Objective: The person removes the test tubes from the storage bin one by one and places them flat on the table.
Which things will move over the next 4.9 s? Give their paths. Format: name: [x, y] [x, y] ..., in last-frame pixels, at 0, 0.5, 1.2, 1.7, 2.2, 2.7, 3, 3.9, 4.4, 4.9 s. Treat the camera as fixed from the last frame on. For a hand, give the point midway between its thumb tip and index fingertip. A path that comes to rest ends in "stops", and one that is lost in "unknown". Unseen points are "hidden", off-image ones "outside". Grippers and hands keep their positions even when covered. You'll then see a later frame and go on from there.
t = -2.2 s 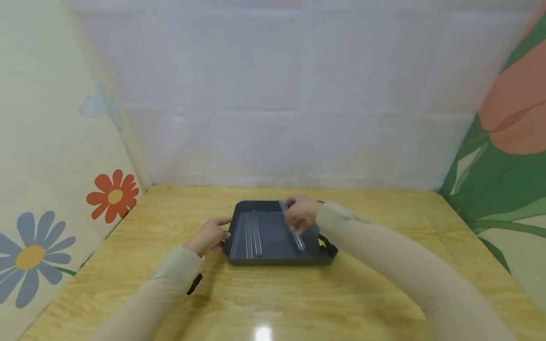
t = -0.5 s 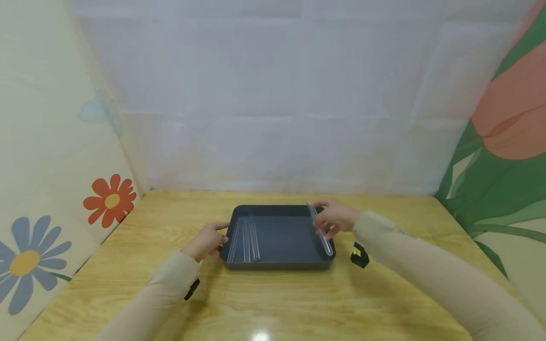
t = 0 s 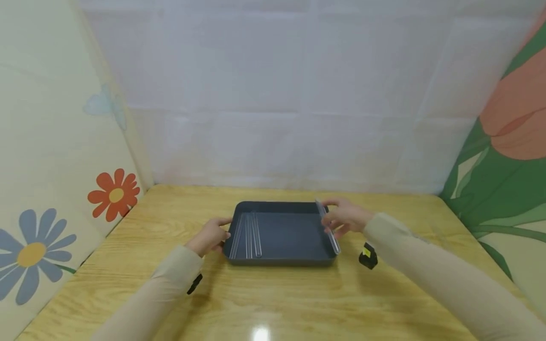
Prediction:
clear glass test tube: [328, 226] [339, 227] [348, 227] [356, 227] [366, 226] [375, 226] [380, 228] [392, 229] [399, 229] [406, 232]
right hand: [312, 214] [324, 214] [332, 214] [340, 214] [350, 212] [359, 212] [364, 212] [375, 213] [382, 214] [389, 216]

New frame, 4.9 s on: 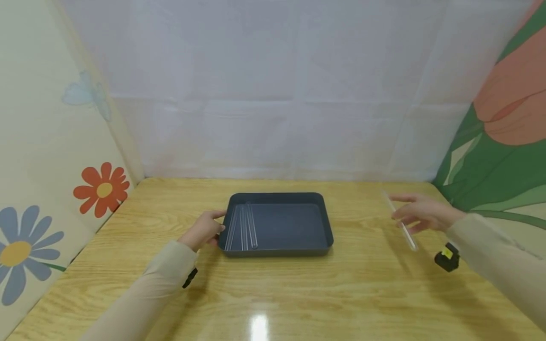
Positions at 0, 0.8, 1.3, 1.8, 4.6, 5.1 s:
clear glass test tube: [400, 221] [411, 223] [417, 223] [422, 224] hidden hidden
right hand: [383, 205] [395, 207] [402, 209] [407, 209] unknown

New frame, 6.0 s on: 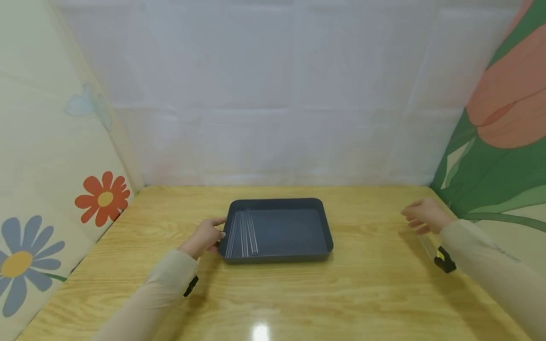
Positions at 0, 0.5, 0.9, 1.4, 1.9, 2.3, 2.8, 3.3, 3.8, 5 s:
right hand: [396, 211] [375, 208] [364, 208] [349, 207] [341, 205] [332, 205] [318, 206] [305, 206] [290, 207] [269, 208]

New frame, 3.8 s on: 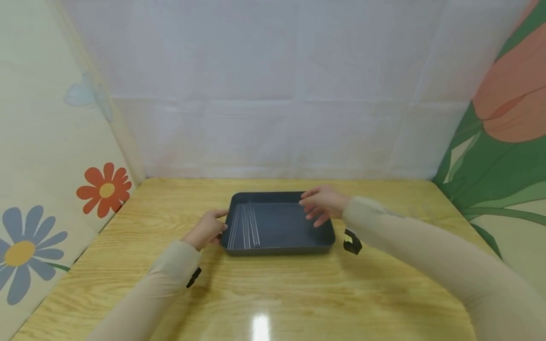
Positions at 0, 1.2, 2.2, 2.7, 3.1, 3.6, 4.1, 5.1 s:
clear glass test tube: [254, 224] [254, 224] [254, 224] [254, 224] [254, 224] [261, 224] [263, 225] [269, 218]
right hand: [291, 201] [270, 201] [251, 209] [245, 210] [244, 215] [246, 218] [247, 219] [253, 210]

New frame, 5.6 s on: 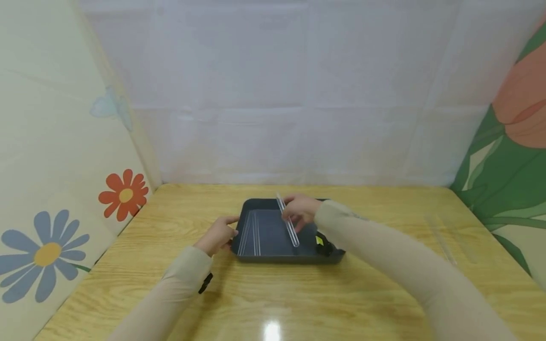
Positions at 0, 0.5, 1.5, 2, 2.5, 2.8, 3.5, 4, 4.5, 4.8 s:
clear glass test tube: [288, 221] [297, 217] [317, 220] [322, 219] [327, 218] [330, 218] [340, 220] [344, 217] [350, 218] [353, 219]
right hand: [271, 210] [281, 207] [300, 208] [305, 207] [311, 206] [316, 205] [325, 207] [330, 205] [335, 206] [338, 206]

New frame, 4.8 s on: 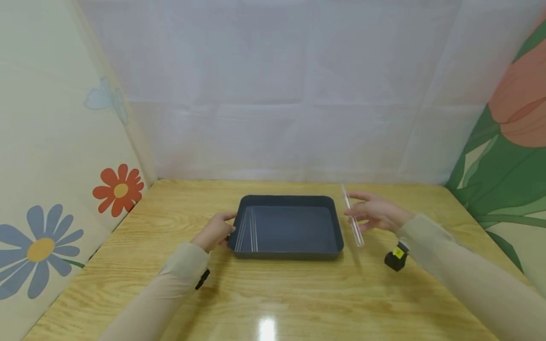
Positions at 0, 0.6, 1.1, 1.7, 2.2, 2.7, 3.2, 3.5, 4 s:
clear glass test tube: [352, 216] [361, 217] [370, 218] [375, 220] [381, 224] [386, 225] [395, 224] [399, 221] [404, 219]
right hand: [337, 203] [346, 204] [355, 205] [360, 206] [365, 210] [371, 212] [382, 210] [385, 208] [391, 207]

